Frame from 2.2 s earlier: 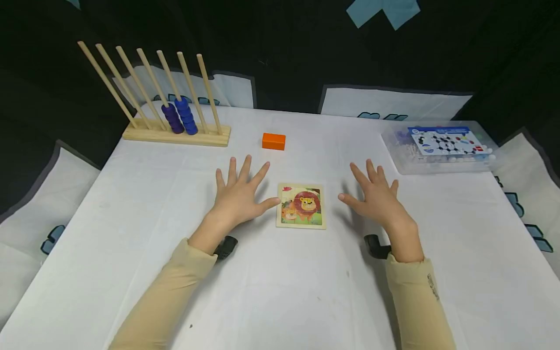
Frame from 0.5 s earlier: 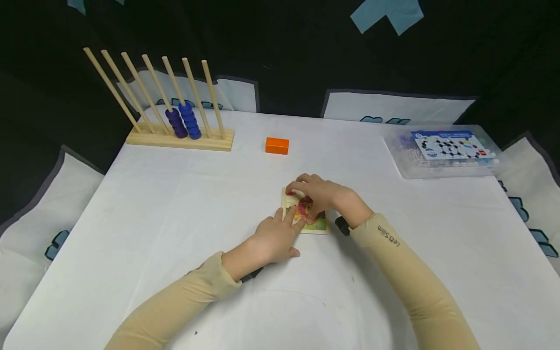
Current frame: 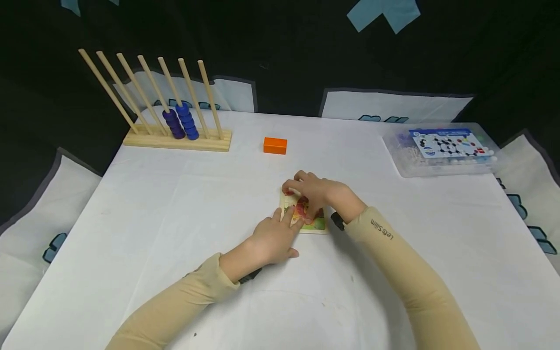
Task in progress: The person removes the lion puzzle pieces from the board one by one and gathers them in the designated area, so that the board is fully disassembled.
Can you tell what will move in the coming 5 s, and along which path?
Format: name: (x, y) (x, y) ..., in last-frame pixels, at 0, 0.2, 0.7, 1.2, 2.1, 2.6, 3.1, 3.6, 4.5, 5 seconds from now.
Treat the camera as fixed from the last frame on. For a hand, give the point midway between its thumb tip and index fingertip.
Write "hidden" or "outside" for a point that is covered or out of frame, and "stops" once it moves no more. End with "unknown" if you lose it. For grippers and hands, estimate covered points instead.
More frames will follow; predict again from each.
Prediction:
cream puzzle piece with pink mark: (288, 193) (288, 192) (289, 194) (290, 195) (293, 197) (296, 197) (335, 191) (349, 189) hidden hidden
right hand: (288, 206) (289, 204) (288, 200) (289, 198) (286, 197) (290, 197) (327, 190) (341, 189) (306, 190) (292, 198)

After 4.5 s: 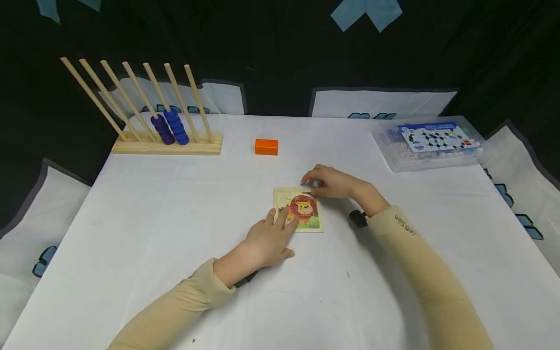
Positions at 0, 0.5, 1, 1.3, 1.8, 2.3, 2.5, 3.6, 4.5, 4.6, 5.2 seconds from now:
cream puzzle piece with red mane top: (298, 196) (298, 196) (298, 196) (298, 196) (298, 196) (298, 196) (297, 194) (299, 193) (366, 183) (371, 184) (360, 191)
right hand: (299, 189) (285, 198) (287, 199) (290, 200) (290, 200) (291, 201) (291, 200) (290, 198) (357, 184) (361, 186) (351, 192)

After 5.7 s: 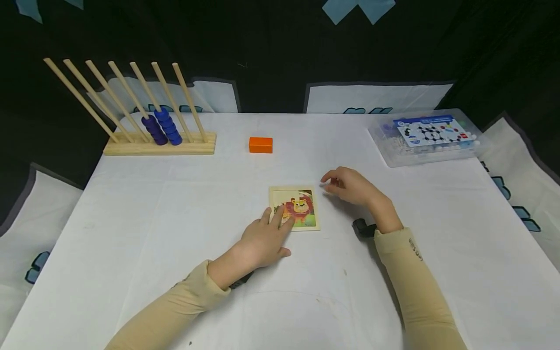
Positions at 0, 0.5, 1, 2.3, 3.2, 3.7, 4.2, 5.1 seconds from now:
dark green and red corner puzzle piece: (306, 195) (306, 195) (306, 195) (308, 197) (310, 195) (366, 181) (387, 191) (388, 194)
right hand: (317, 185) (300, 197) (300, 200) (298, 201) (300, 196) (355, 183) (376, 196) (331, 190)

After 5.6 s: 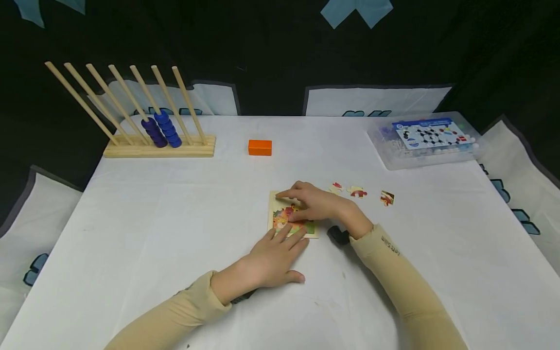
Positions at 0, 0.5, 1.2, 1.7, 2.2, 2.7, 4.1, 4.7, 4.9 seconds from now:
green and orange edge puzzle piece: (281, 213) (281, 213) (281, 210) (281, 211) (297, 208) (340, 207) hidden hidden hidden
right hand: (277, 208) (276, 214) (276, 214) (273, 211) (293, 209) (332, 209) (288, 215) stops

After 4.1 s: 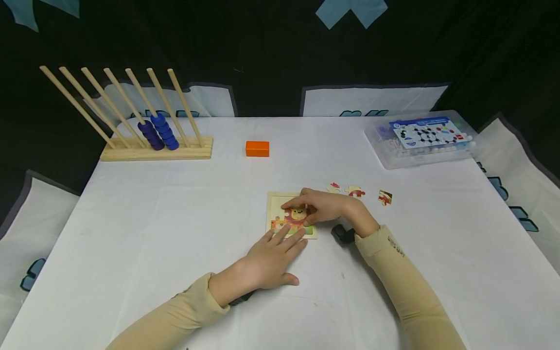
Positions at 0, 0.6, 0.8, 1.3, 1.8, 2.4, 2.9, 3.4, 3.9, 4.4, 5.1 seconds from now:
lion face center puzzle piece: (293, 214) (293, 212) (294, 210) (296, 209) (298, 208) (348, 210) (358, 214) hidden hidden hidden hidden
right hand: (286, 216) (287, 215) (286, 215) (286, 215) (288, 213) (340, 211) (350, 214) (316, 204) (298, 215) stops

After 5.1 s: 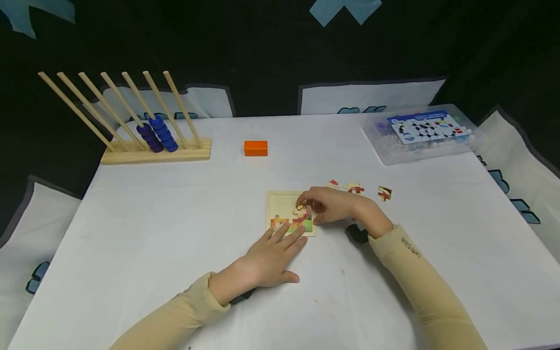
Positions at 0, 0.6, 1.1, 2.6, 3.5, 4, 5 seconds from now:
yellow and red lion cheek puzzle piece: (304, 211) (307, 210) (363, 198) hidden (378, 215) stops
right hand: (297, 213) (303, 213) (355, 204) (321, 210) (272, 224) (271, 224) (276, 222)

